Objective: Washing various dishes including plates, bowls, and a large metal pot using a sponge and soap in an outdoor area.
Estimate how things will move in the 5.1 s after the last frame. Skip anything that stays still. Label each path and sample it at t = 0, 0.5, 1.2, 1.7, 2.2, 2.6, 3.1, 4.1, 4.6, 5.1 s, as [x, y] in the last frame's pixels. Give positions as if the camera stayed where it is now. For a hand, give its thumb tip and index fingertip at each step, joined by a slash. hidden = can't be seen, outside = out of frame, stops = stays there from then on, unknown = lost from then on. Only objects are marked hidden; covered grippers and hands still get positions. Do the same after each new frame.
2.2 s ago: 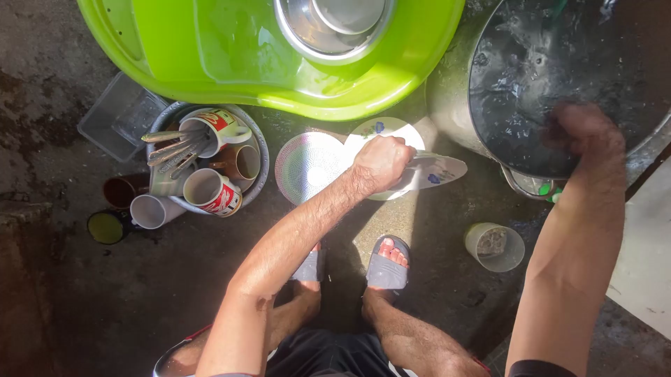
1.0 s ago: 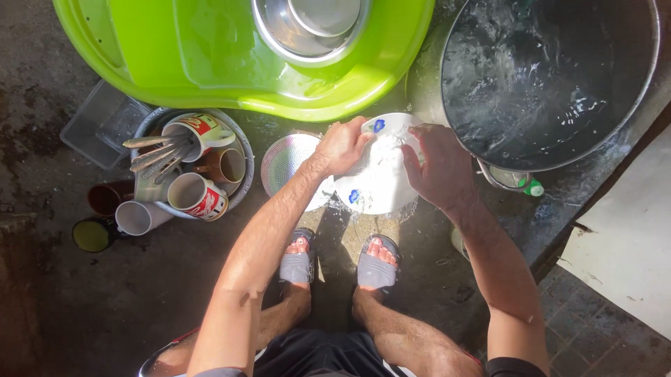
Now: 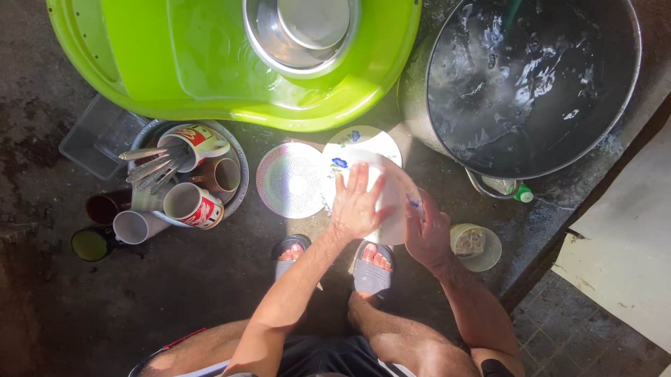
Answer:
white plate with blue flowers: [372, 195] [371, 156] [380, 169] [390, 209] [371, 176] [386, 168] [363, 176] [221, 304] [206, 277] [192, 280]
left hand: [391, 213]/[375, 173] [332, 198]/[344, 194] [347, 176]/[359, 173] [364, 192]/[361, 167] [356, 157]/[363, 175] [395, 142]/[388, 159] [343, 171]/[347, 166] [199, 315]/[206, 306] [199, 297]/[196, 295] [210, 282]/[206, 280]
right hand: [409, 210]/[411, 189] [494, 80]/[496, 77] [362, 217]/[355, 190] [416, 205]/[432, 207] [507, 90]/[502, 106] [391, 176]/[399, 180] [422, 185]/[417, 157] [232, 288]/[233, 276] [214, 264]/[220, 251] [323, 199]/[337, 194]

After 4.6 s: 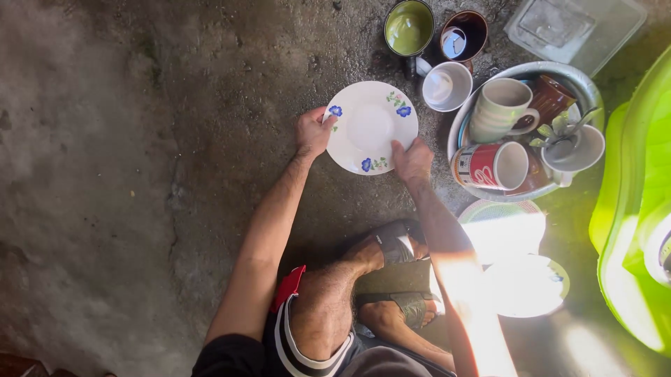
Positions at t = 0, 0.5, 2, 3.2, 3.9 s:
white plate with blue flowers: [370, 128] [394, 137] stops
white plate with blue flowers: [522, 286] [522, 286] [503, 320] [510, 309] [505, 315]
left hand: [335, 117]/[333, 110] [453, 207]/[460, 206] [569, 363]/[564, 355] [539, 351]/[554, 363] [542, 356]/[553, 369]
right hand: [394, 141]/[405, 141] [516, 274]/[515, 280] outside outside outside

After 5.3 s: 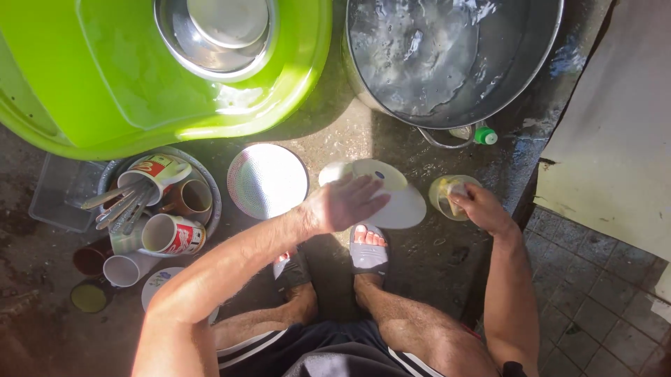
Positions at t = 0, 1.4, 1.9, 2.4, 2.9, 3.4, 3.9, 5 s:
white plate with blue flowers: [374, 194] [362, 204] [348, 187] [363, 185] [371, 162] [355, 145] [348, 130] [350, 155]
soapy yellow sponge: [456, 194] [361, 189] [383, 203] [450, 192] stops
left hand: [361, 208]/[386, 192] [354, 226]/[368, 221] [345, 213]/[355, 203] [359, 206]/[375, 196] [376, 195]/[389, 184] [367, 160]/[375, 154] [377, 138]/[369, 127] [349, 196]/[367, 181]
right hand: [449, 199]/[449, 196] [359, 180]/[367, 184] [377, 201]/[386, 206] [447, 187]/[460, 195] [451, 59]/[443, 70] [407, 81]/[407, 88] [373, 135]/[384, 148] [445, 47]/[452, 40]

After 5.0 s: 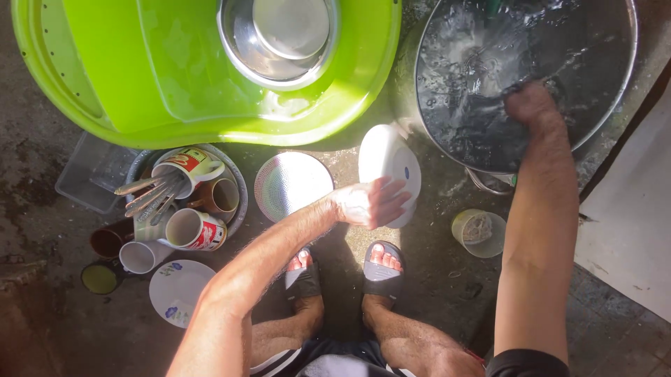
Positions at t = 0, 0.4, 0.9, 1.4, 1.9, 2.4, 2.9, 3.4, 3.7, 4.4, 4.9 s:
white plate with blue flowers: [389, 175] [397, 166] [399, 168] [401, 169] [368, 167] [257, 251] outside [178, 347] [186, 328] [193, 312] [193, 312]
small plate with pink and green pattern: [294, 186] [294, 186] [294, 186] [294, 186] [294, 186] [294, 186] [294, 186] [294, 186] [294, 186] [294, 186] [353, 197]
left hand: [381, 214]/[402, 204] [396, 198]/[411, 192] [386, 153]/[391, 146] [394, 163]/[413, 144] [391, 182]/[409, 168] [298, 229]/[309, 216] [151, 345]/[154, 328] [217, 326]/[221, 323] [221, 314]/[231, 316] [273, 283]/[273, 287] [324, 204]/[323, 179]
right hand: [498, 88]/[504, 81] [429, 171]/[412, 176] [506, 95]/[499, 108] [472, 87]/[476, 85] [418, 187]/[426, 193] [370, 208]/[349, 184] [166, 321]/[169, 311] [216, 301]/[224, 293] [224, 286]/[236, 271] [360, 199]/[364, 192] [353, 208]/[352, 196]

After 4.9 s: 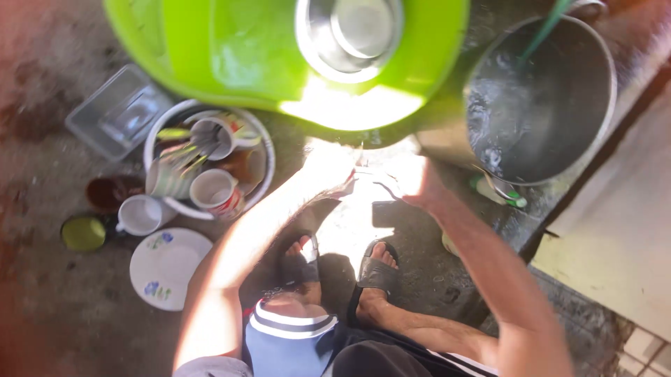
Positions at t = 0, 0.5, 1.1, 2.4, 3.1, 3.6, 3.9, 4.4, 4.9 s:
small plate with pink and green pattern: [369, 173] [413, 193] [421, 175] [387, 217] [394, 209] [390, 217] [390, 207] [398, 202] [386, 189]
soapy yellow sponge: [453, 238] [453, 238] hidden [413, 181] [436, 187] [391, 174] [416, 166] hidden hidden
left hand: [353, 166]/[356, 145] [413, 178]/[421, 165] [404, 193]/[419, 187] [376, 217]/[387, 202] [376, 199]/[383, 194] [377, 184]/[382, 195] [382, 177]/[384, 192] [384, 170]/[388, 184] [369, 162]/[378, 167]
right hand: [380, 173]/[379, 164] [498, 146]/[487, 160] [448, 250]/[458, 240] [411, 171]/[414, 182] [419, 181]/[443, 186] [392, 183]/[395, 178] [411, 166]/[420, 159] [396, 174]/[398, 176] [388, 222]/[392, 219]

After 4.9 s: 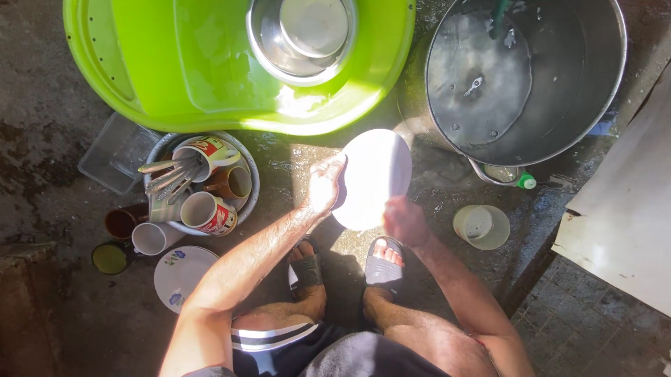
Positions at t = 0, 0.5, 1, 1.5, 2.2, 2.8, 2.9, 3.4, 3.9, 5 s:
small plate with pink and green pattern: [371, 179] [374, 193] [380, 199] [387, 189] [392, 178] [392, 161] [391, 155] [376, 168] [384, 163] [391, 163]
left hand: [342, 157]/[354, 160] [362, 164]/[365, 180] [373, 164]/[378, 178] [368, 166]/[364, 185] [369, 167]/[373, 168] [398, 137]/[388, 154] [396, 134]/[388, 150] [402, 145]/[389, 147] [405, 136]/[388, 155] [397, 124]/[389, 136]
right hand: [379, 213]/[384, 209] [389, 148]/[391, 157] [394, 155]/[399, 160] [379, 208]/[386, 213] [533, 82]/[538, 89] [434, 118]/[430, 122] [491, 85]/[487, 88] [403, 147]/[401, 162] [520, 92]/[517, 95] [413, 129]/[414, 137]

